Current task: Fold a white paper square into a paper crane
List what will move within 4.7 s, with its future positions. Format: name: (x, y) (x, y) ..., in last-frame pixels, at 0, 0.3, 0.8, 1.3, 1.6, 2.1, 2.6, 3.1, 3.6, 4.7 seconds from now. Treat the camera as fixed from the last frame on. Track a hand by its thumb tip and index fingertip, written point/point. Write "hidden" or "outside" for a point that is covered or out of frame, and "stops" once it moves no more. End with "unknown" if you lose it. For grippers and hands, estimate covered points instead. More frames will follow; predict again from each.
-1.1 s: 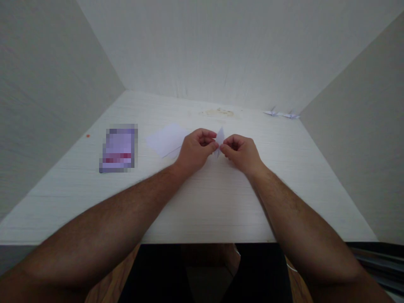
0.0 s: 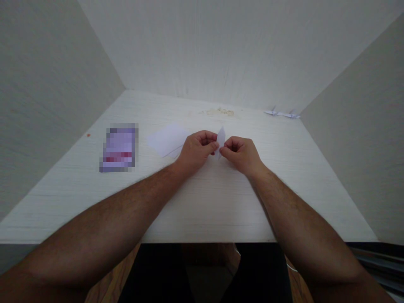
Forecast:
left hand: (220, 146)/(218, 142) (220, 145)/(217, 142) (222, 146)/(216, 148) (220, 144)/(216, 148) (223, 148)/(217, 153) (231, 148)/(222, 153) (230, 146)/(220, 153) (223, 145)/(216, 147) (223, 144)/(215, 147) (225, 146)/(217, 147)
right hand: (220, 149)/(225, 154) (219, 147)/(224, 154) (218, 146)/(224, 154) (219, 146)/(225, 152) (220, 146)/(229, 149) (222, 144)/(230, 149) (224, 142)/(226, 144) (224, 141)/(228, 144) (220, 145)/(224, 149) (222, 144)/(227, 147)

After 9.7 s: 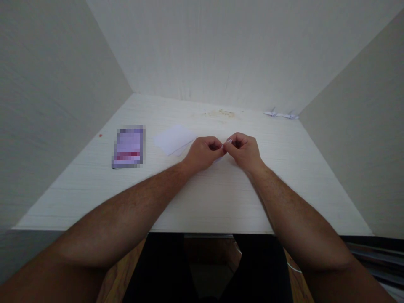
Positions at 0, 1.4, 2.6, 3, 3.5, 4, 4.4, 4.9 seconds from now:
partly folded white paper crane: (223, 151) (223, 147) (220, 142) (218, 148) (217, 147) (220, 140) stops

